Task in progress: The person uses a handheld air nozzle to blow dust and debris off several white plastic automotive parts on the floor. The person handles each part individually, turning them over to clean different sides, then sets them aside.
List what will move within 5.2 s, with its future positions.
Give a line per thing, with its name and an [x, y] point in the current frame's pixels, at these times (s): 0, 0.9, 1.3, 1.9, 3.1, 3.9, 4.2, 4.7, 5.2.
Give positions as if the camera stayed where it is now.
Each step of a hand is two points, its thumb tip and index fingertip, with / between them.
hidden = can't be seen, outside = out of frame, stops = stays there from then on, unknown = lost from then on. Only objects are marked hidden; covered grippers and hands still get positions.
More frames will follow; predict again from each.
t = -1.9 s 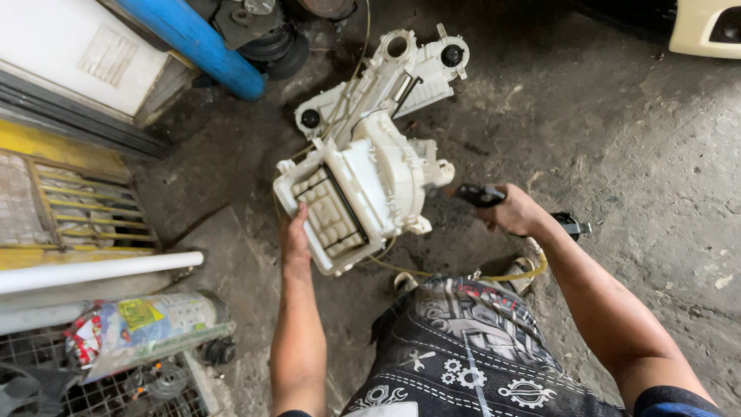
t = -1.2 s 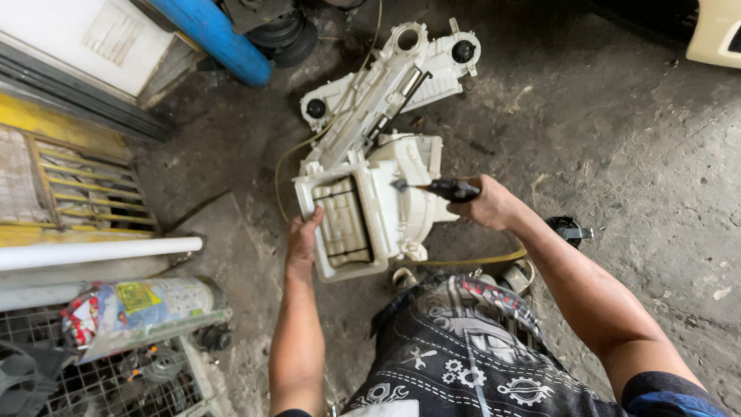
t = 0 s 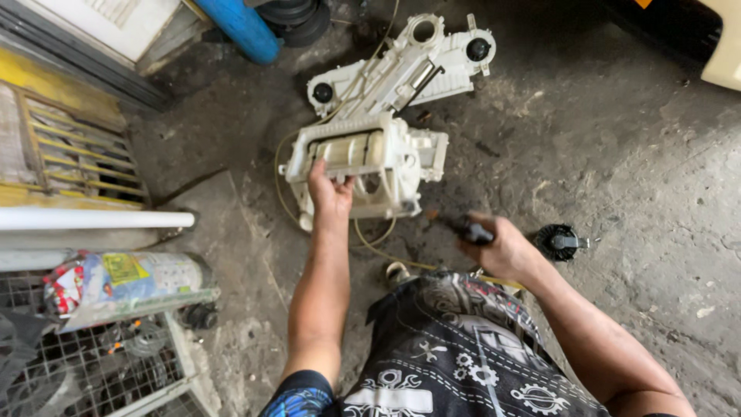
black air blow gun with orange nozzle: [469, 228] [463, 231] [465, 222] [453, 227] [506, 224] [507, 220] [499, 225] [493, 232] [514, 218]
white blower housing with ribbed flap: [353, 168] [358, 150] [360, 147] [362, 149] [361, 183] [359, 199] [357, 204] [370, 220] [394, 247]
left hand: [322, 158]/[328, 151] [317, 147]/[329, 138] [318, 143]/[330, 132] [317, 145]/[331, 133] [312, 195]/[315, 164] [303, 226]/[310, 193] [309, 233]/[320, 198] [343, 258]/[356, 235] [357, 277]/[382, 268]
right hand: [459, 244]/[454, 224] [458, 242]/[459, 227] [460, 232]/[465, 221] [450, 236]/[454, 225] [495, 238]/[499, 232] [495, 233]/[498, 231] [490, 241]/[494, 234] [487, 250]/[489, 243] [512, 232]/[513, 229]

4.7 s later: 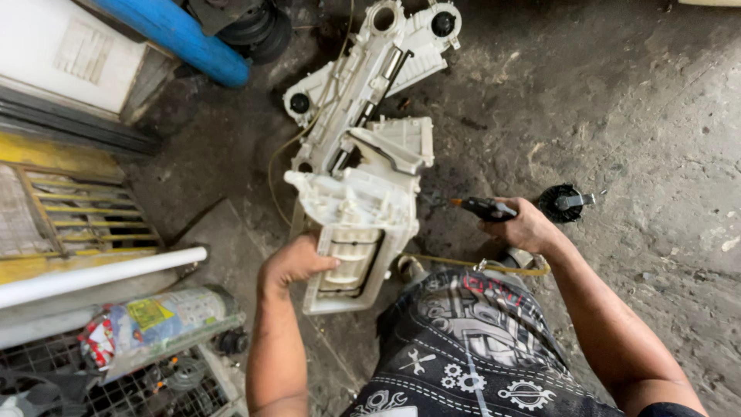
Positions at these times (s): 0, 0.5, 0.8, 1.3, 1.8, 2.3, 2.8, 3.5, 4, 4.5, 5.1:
black air blow gun with orange nozzle: [486, 208] [507, 189] [538, 196] [512, 233] [516, 204] [465, 256] [468, 270] [495, 257] [556, 249] [613, 245] [617, 212]
white blower housing with ribbed flap: [359, 220] [387, 244] [388, 255] [393, 264] [389, 270] [382, 247] [407, 204] [400, 198] [465, 187] [601, 124] [584, 119]
left hand: [338, 263]/[348, 237] [357, 278]/[380, 264] [370, 287]/[385, 277] [379, 296]/[394, 282] [384, 295]/[396, 287] [391, 238]/[400, 218] [394, 205]/[386, 192] [376, 203]/[382, 200] [471, 185]/[460, 177] [574, 151]/[566, 139] [555, 158]/[556, 164]
right hand: [482, 228]/[485, 220] [507, 204]/[509, 200] [537, 215]/[543, 217] [518, 255]/[524, 253] [516, 228]/[526, 225] [455, 273]/[448, 258] [466, 284]/[467, 267] [487, 268]/[492, 255] [544, 259]/[547, 247] [597, 249]/[598, 242] [597, 214]/[596, 211]

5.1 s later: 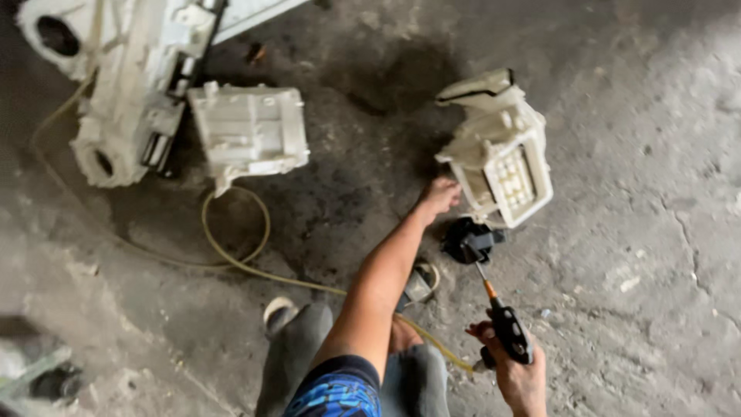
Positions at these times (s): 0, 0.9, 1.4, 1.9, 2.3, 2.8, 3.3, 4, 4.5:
black air blow gun with orange nozzle: [508, 330] [356, 225] [356, 231] [370, 232] [447, 191] [307, 275] [285, 194] [145, 306] [162, 304]
white blower housing with ribbed flap: [498, 151] [500, 168] stops
white box-shaped plastic cover: [249, 132] [215, 121] [164, 140] [151, 142] [142, 304] [48, 402] outside outside outside
left hand: [462, 186]/[462, 191] [290, 182]/[295, 185] [296, 174]/[298, 172] [285, 172]/[282, 161] [257, 236]/[247, 219] [229, 272]/[225, 260] [153, 273]/[157, 265] [60, 283]/[66, 272] outside/[28, 293]
right hand: [488, 331]/[488, 319] [348, 237]/[353, 232] [348, 241]/[361, 230] [364, 251]/[379, 229] [427, 215]/[437, 209] [298, 307]/[306, 277] [274, 230]/[283, 199] [141, 335]/[150, 289] [155, 336]/[172, 301]

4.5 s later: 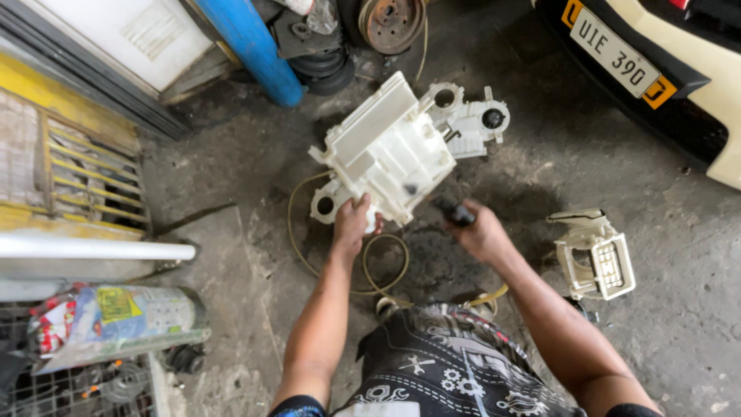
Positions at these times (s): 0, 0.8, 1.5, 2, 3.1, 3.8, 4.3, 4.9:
black air blow gun with orange nozzle: [455, 212] [443, 212] [449, 215] [469, 180] [446, 239] [464, 241] [466, 231] [447, 257]
white box-shaped plastic cover: [387, 151] [361, 161] [355, 171] [369, 195] [400, 163] [384, 165] [376, 187] [400, 166]
left hand: [367, 194]/[374, 200] [341, 211]/[348, 215] [333, 222]/[340, 225] [347, 238]/[350, 239] [383, 208]/[386, 208] [378, 212]/[378, 213] [374, 207]/[382, 205] [392, 175]/[408, 169]
right hand: [446, 226]/[453, 216] [446, 224]/[448, 216] [448, 226]/[457, 235] [464, 193]/[469, 190] [449, 256]/[448, 248] [460, 256]/[464, 251] [465, 246]/[468, 236] [445, 266]/[450, 260]

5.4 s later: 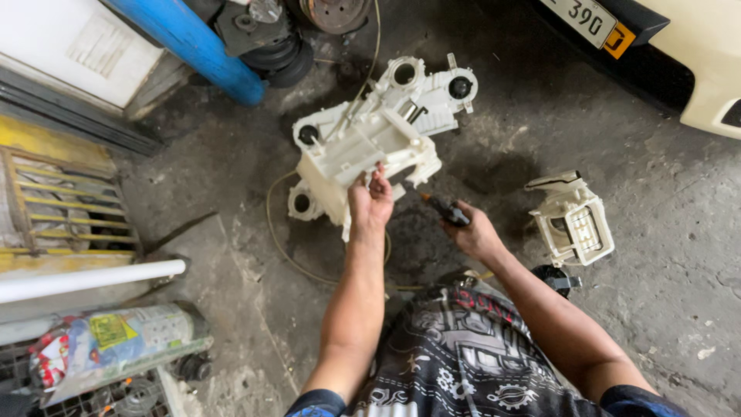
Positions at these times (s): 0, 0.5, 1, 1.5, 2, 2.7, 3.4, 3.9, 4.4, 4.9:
black air blow gun with orange nozzle: [449, 212] [497, 190] [456, 215] [440, 209] [427, 228] [390, 159] [389, 137] [384, 162] [387, 208] [385, 219]
white box-shaped plastic cover: [366, 162] [370, 170] [343, 181] [329, 182] [290, 157] [310, 186] [302, 190] [290, 185] [295, 176] [295, 174]
left hand: [363, 172]/[375, 165] [354, 216]/[359, 216] [351, 236]/[355, 231] [316, 238]/[314, 235] [283, 218]/[261, 203] [253, 221]/[260, 184] [243, 228]/[250, 192] [236, 217]/[246, 189] [237, 216]/[242, 184] [239, 215]/[240, 184]
right hand: [444, 223]/[451, 206] [490, 206]/[492, 202] [453, 233]/[458, 229] [431, 224]/[435, 217] [421, 246]/[425, 233] [373, 168]/[389, 171] [374, 148]/[386, 154] [376, 174]/[387, 167] [377, 219]/[391, 221] [375, 233]/[383, 236]

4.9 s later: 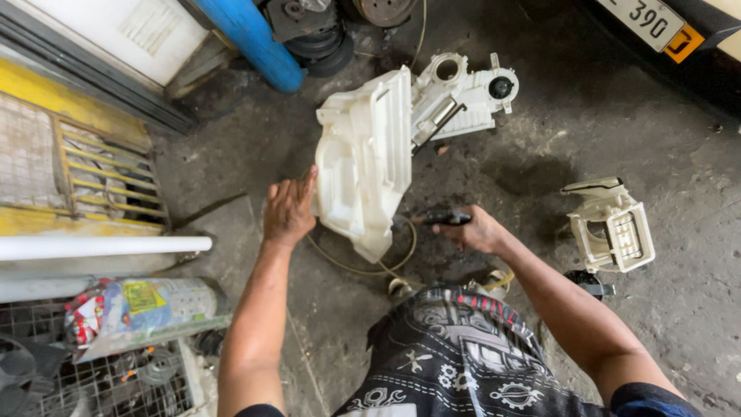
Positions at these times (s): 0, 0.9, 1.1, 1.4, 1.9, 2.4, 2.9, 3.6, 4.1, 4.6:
black air blow gun with orange nozzle: [447, 217] [454, 201] [454, 202] [471, 162] [475, 148] [482, 126] [477, 133] [460, 193] [478, 175] [486, 160]
white box-shaped plastic cover: [364, 162] [368, 155] [375, 158] [381, 170] [379, 176] [379, 176] [374, 175] [382, 181] [387, 185] [395, 196]
left hand: [302, 199]/[313, 167] [311, 199]/[315, 164] [314, 200]/[321, 164] [318, 202]/[332, 168] [316, 203]/[333, 170] [314, 204]/[330, 174] [310, 207]/[328, 174] [311, 206]/[333, 174] [320, 209]/[343, 178] [331, 213]/[352, 184]
right hand: [436, 229]/[442, 233] [444, 211]/[452, 216] [444, 216]/[445, 215] [451, 167]/[459, 181] [457, 154]/[455, 158] [463, 132]/[471, 145] [459, 140]/[471, 144] [450, 203]/[453, 202] [461, 180]/[468, 189] [469, 168]/[473, 175]

